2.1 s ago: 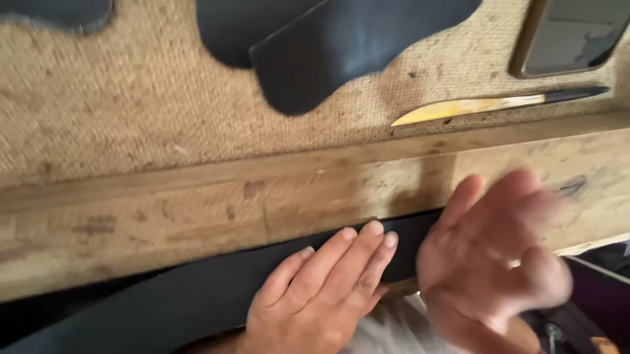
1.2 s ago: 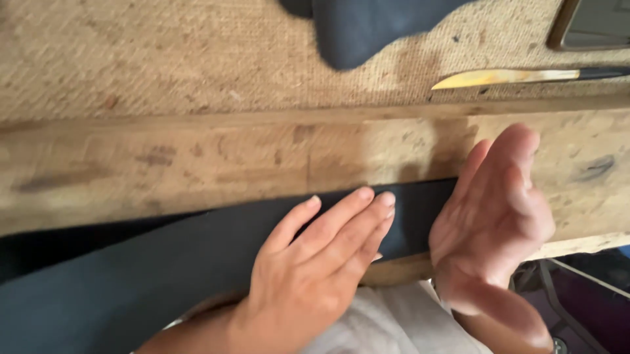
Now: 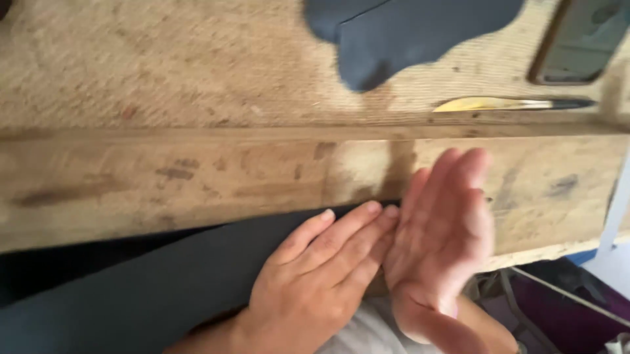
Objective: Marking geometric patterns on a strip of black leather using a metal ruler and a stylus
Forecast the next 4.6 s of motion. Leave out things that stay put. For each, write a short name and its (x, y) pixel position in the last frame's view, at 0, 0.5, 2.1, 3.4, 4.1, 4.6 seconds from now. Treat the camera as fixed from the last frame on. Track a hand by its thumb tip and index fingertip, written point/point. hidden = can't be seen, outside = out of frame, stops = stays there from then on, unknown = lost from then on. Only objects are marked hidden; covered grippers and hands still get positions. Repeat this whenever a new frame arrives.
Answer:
long black leather strip: (202, 275) (222, 275) (227, 271) (271, 296) (330, 287) (305, 252)
left hand: (366, 271)/(392, 234) (393, 264)/(397, 228) (395, 255)/(398, 223) (383, 262)/(405, 231) (348, 278)/(348, 254) (300, 230)/(317, 229)
right hand: outside/(475, 197) (476, 207)/(481, 177) (517, 351)/(469, 185) outside outside outside

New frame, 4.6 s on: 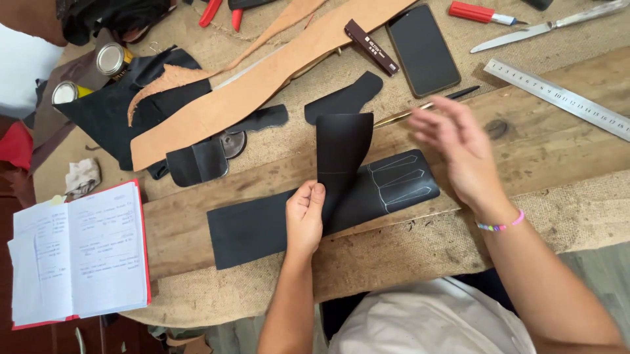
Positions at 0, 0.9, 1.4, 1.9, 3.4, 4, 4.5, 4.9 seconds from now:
long black leather strip: (325, 202) (307, 196) (231, 126) (269, 195) (278, 204) (274, 201) (289, 189) (305, 188)
black and gold stylus pen: (418, 109) (418, 109) (418, 109) (418, 109) (418, 109) (432, 102) (509, 77) (479, 105)
metal ruler: (561, 99) (561, 99) (561, 99) (561, 99) (587, 116) (536, 91) (468, 58) (468, 58)
left hand: (315, 184)/(328, 190) (307, 228)/(243, 225) (201, 200)/(183, 188) (192, 197)/(173, 202) (375, 189)/(367, 178) (374, 184)/(372, 179) (436, 185)/(418, 157) (441, 187)/(420, 158)
right hand: (447, 120)/(435, 95) (318, 138)/(322, 148) (612, 80)/(572, 107) (446, 186)/(447, 197) outside (467, 81)/(463, 88) (465, 107)/(480, 90) (425, 129)/(432, 126)

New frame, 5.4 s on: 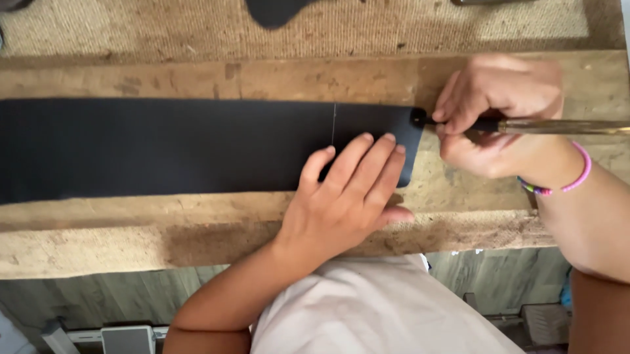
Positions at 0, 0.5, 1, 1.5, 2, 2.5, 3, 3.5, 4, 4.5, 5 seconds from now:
black and gold stylus pen: (537, 127) (532, 122) (529, 125) (529, 126) (537, 180) (509, 197) (522, 191) (514, 190) (518, 196) stops
left hand: (416, 217)/(399, 152) (423, 219)/(397, 153) (419, 219)/(396, 155) (420, 221)/(397, 155) (424, 207)/(399, 153) (419, 201)/(398, 151) (421, 203)/(398, 151) (424, 206)/(398, 147) stops
right hand: (430, 118)/(450, 130) (433, 112)/(450, 129) (427, 111)/(448, 133) (434, 114)/(453, 133) (439, 128)/(466, 149) (432, 135)/(448, 159) (459, 140)/(473, 150) (446, 131)/(461, 151) (444, 135)/(457, 154) (447, 131)/(458, 156) (443, 134)/(454, 156)

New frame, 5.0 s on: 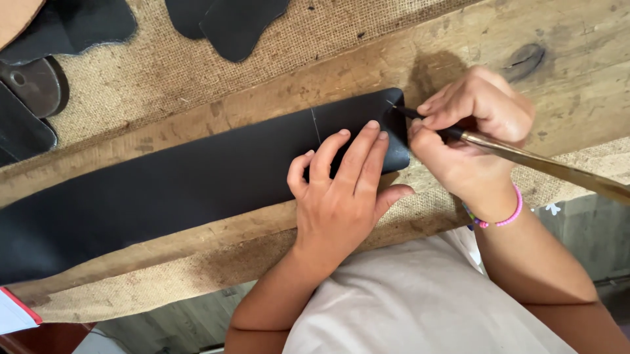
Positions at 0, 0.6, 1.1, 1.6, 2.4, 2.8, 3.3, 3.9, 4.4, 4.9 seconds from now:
black and gold stylus pen: (517, 154) (522, 135) (517, 82) (500, 94) (490, 92) (490, 91) (493, 92) (513, 166) (501, 178) (501, 178)
left hand: (413, 188)/(382, 135) (407, 185)/(381, 136) (358, 157)/(378, 154) (370, 182)/(368, 159) (335, 193)/(354, 167) (336, 193)/(355, 167) (334, 192)/(355, 167) (337, 191)/(353, 164) stops
right hand: (416, 109)/(432, 128) (418, 108)/(449, 117) (419, 117)/(434, 125) (414, 119)/(432, 126) (410, 113)/(430, 118) (413, 113)/(431, 119) (415, 117)/(435, 119) (421, 133)/(448, 151) (414, 135)/(431, 156) (415, 135)/(430, 156)

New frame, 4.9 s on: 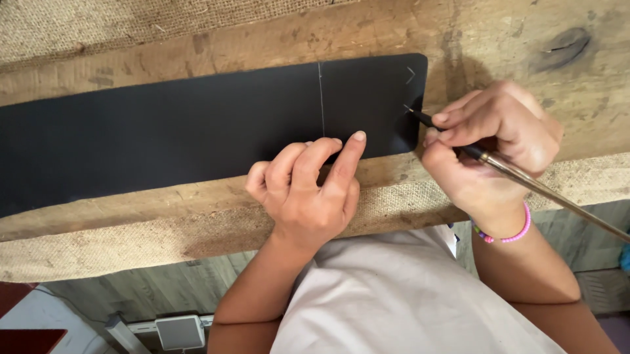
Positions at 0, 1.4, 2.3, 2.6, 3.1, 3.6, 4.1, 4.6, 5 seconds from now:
black and gold stylus pen: (522, 177) (563, 133) (529, 76) (526, 76) (547, 70) (526, 127) (523, 127) (523, 127) (541, 116)
left hand: (335, 166)/(360, 137) (333, 166)/(361, 137) (374, 179)/(390, 160) (374, 181)/(390, 159) (374, 179)/(392, 162) (378, 175)/(392, 162) (378, 174)/(390, 164) (369, 183)/(391, 163) (370, 184)/(386, 167)
right hand: (432, 117)/(446, 143) (473, 104)/(509, 111) (425, 95)/(443, 108) (424, 98)/(446, 108) (433, 93)/(468, 100) (414, 130)/(447, 147) (413, 127)/(447, 145) (414, 129)/(451, 148) (432, 113)/(469, 128)

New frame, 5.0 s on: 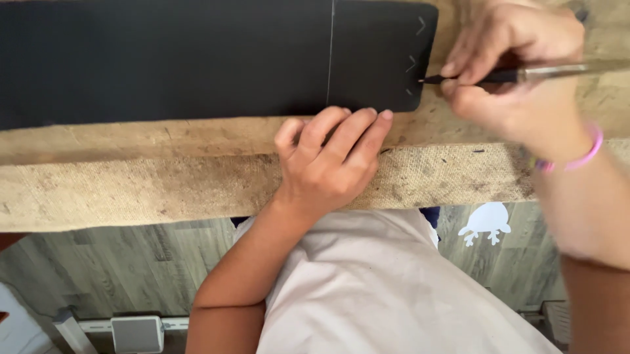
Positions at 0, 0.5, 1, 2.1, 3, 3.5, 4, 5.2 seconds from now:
black and gold stylus pen: (541, 72) (521, 143) (511, 150) (513, 150) hidden hidden (554, 228) (533, 208)
metal ruler: hidden hidden hidden hidden hidden hidden (460, 149) (457, 136)
left hand: (371, 131)/(389, 117) (375, 126)/(385, 115) (380, 120)/(385, 115) (380, 120)/(385, 113) (358, 173)/(369, 159) (331, 183)/(343, 172) (337, 172)/(342, 155) (355, 166)/(351, 130)
right hand: (437, 71)/(472, 85) (432, 93)/(447, 118) (424, 100)/(436, 126) (428, 98)/(434, 122) unknown

